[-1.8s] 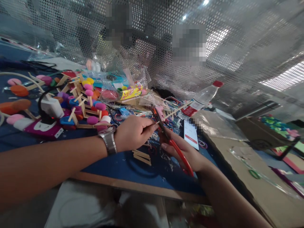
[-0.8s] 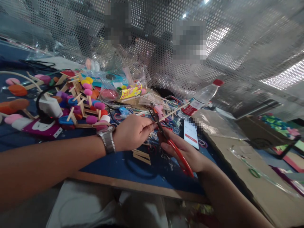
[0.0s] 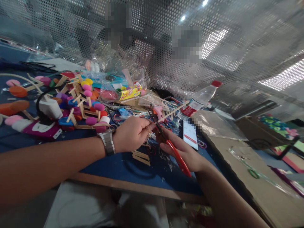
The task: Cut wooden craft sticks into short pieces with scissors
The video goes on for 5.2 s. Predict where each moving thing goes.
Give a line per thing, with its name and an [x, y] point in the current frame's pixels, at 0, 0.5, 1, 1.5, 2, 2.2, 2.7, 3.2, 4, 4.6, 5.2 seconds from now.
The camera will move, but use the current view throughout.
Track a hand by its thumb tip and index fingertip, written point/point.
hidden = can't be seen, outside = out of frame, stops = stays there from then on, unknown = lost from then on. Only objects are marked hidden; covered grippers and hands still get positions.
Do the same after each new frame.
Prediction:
red-handled scissors: [168, 141] [168, 142] [167, 140] [167, 139] [164, 140] [164, 139] [165, 139] [170, 131] [171, 132] [192, 124] [193, 122]
long wooden craft stick: [171, 113] [171, 113] [170, 113] [171, 113] [175, 118] [173, 117] [171, 115] [168, 110] [169, 108] [165, 110] [173, 126]
left hand: [156, 125]/[145, 139] [156, 126]/[145, 140] [155, 124]/[146, 137] [155, 125]/[151, 135] [153, 126]/[148, 127] [151, 126]/[148, 127] [152, 127]/[147, 128] [153, 125]/[143, 131] [154, 122]/[146, 129] [153, 123]/[147, 130] [159, 137]/[158, 142]
right hand: [159, 143]/[149, 129] [159, 145]/[153, 141] [159, 142]/[150, 131] [160, 141]/[149, 131] [155, 147]/[153, 133] [155, 145]/[154, 135] [156, 144]/[152, 130] [168, 136]/[156, 129] [168, 133]/[163, 139] [178, 120]/[183, 123] [178, 118]/[182, 122]

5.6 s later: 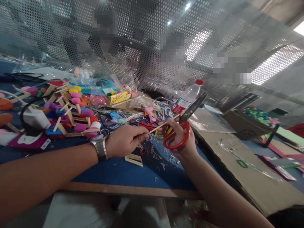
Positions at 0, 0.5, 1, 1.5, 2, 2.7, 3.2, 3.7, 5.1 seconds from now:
red-handled scissors: [182, 122] [192, 127] [198, 121] [187, 121] [183, 121] [173, 124] [167, 126] stops
long wooden craft stick: [164, 124] [168, 124] [180, 119] [170, 122] [166, 124] [158, 129] [153, 130] stops
short wooden stick piece: hidden hidden [145, 132] hidden hidden [143, 135] [146, 139] stops
left hand: [149, 135]/[149, 140] [147, 132]/[145, 139] [146, 134]/[144, 140] [142, 148]/[139, 147] [140, 149]/[138, 149] [142, 139]/[142, 141] [148, 141]/[145, 144] [148, 145]/[146, 145] [148, 145]/[145, 143]
right hand: [167, 117]/[171, 121] [171, 121]/[181, 123] [182, 115]/[185, 118] [172, 118]/[179, 121] [168, 119]/[175, 121] [158, 126]/[166, 124] [150, 137]/[160, 127] [149, 138]/[160, 128] [147, 137]/[159, 131]

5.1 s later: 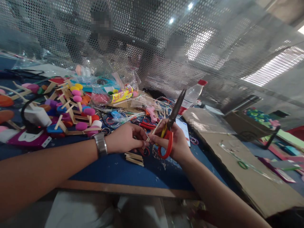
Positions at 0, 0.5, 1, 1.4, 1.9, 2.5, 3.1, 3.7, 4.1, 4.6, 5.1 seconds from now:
red-handled scissors: [169, 127] [169, 127] [168, 127] [167, 126] [168, 133] [169, 141] [168, 141] [168, 142] [167, 141] [166, 143] [165, 144]
long wooden craft stick: [155, 130] [155, 129] [154, 130] [154, 129] [144, 108] [153, 119] [152, 120] [153, 121] [152, 120] [153, 121] [154, 122]
short wooden stick piece: [147, 140] [148, 140] [147, 140] [147, 140] [142, 120] [147, 130] [146, 131] [146, 131] [145, 130] [146, 131] [146, 133]
left hand: [149, 144]/[147, 143] [149, 145]/[147, 143] [149, 146]/[147, 145] [150, 147]/[146, 146] [149, 126]/[142, 123] [151, 136]/[147, 136] [151, 136]/[146, 135] [150, 136]/[146, 135] [148, 134]/[146, 133] [149, 136]/[146, 134] [150, 139]/[147, 136]
right hand: [149, 137]/[161, 131] [149, 137]/[161, 130] [150, 136]/[160, 129] [151, 136]/[160, 128] [158, 141]/[154, 129] [166, 151]/[152, 141] [161, 147]/[149, 140] [159, 149]/[149, 139] [158, 149]/[149, 141] [158, 147]/[152, 144] [156, 148]/[151, 146]

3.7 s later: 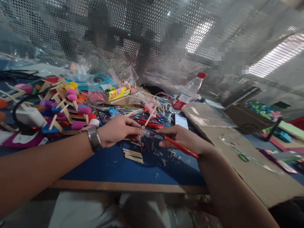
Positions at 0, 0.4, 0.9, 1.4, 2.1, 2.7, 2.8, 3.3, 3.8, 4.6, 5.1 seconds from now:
red-handled scissors: [166, 138] [166, 138] [165, 140] [164, 140] [164, 140] [169, 124] [168, 125] [160, 132] [157, 136] stops
long wooden craft stick: [150, 117] [150, 117] [151, 117] [152, 118] [152, 117] [167, 103] [165, 104] [155, 112] [156, 114] [164, 120] [167, 122]
short wooden stick piece: [143, 128] [142, 127] [143, 128] [143, 130] [143, 127] [137, 142] [136, 143] stops
left hand: [148, 132]/[144, 132] [146, 131]/[143, 130] [147, 133]/[144, 131] [148, 135]/[145, 133] [149, 134]/[144, 132] [139, 144]/[140, 146] [137, 146]/[138, 147] [147, 127]/[144, 129] [144, 126]/[147, 128] [143, 127]/[148, 131] [141, 129]/[148, 133]
right hand: [158, 146]/[147, 136] [156, 145]/[148, 138] [156, 144]/[151, 141] [154, 145]/[149, 142] [152, 146]/[150, 142] [162, 125]/[153, 122] [159, 127]/[152, 123] [150, 136]/[145, 127] [145, 140]/[144, 130] [147, 145]/[148, 130] [154, 140]/[150, 132]

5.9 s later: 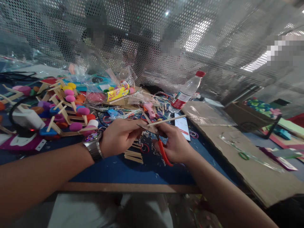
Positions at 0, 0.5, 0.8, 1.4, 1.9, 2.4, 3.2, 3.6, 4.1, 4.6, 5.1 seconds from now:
right hand: [154, 141]/[149, 132] [155, 140]/[153, 136] [157, 141]/[153, 135] [159, 141]/[155, 136] [160, 142]/[156, 137] [156, 141]/[155, 136] [159, 143]/[157, 139] [159, 144]/[158, 140] [153, 141]/[154, 136] [152, 141]/[150, 135] [151, 142]/[150, 136]

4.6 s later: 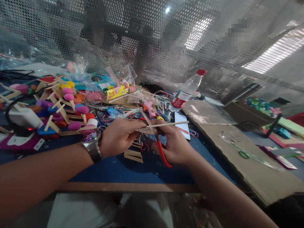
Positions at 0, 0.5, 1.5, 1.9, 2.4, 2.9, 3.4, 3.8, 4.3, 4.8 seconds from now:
red-handled scissors: [158, 137] [158, 138] [158, 138] [158, 138] [157, 136] [167, 125] [174, 120] [178, 119] [177, 119] [178, 124]
long wooden craft stick: [167, 124] [166, 121] [167, 119] [164, 115] [155, 112] [152, 113] [150, 116] [157, 126] stops
left hand: [140, 131]/[149, 133] [143, 131]/[148, 135] [144, 129]/[152, 131] [144, 128]/[146, 133] [143, 124]/[146, 130] [143, 124]/[140, 133] [144, 125]/[144, 133] [146, 135]/[146, 139] [147, 131]/[147, 139] [143, 128]/[145, 133]
right hand: [152, 140]/[150, 135] [151, 141]/[150, 135] [155, 142]/[154, 137] [156, 142]/[155, 138] [147, 141]/[147, 133] [156, 128]/[154, 124] [165, 117]/[160, 116] [162, 118]/[166, 116] [159, 121]/[167, 118] [155, 125]/[167, 121]

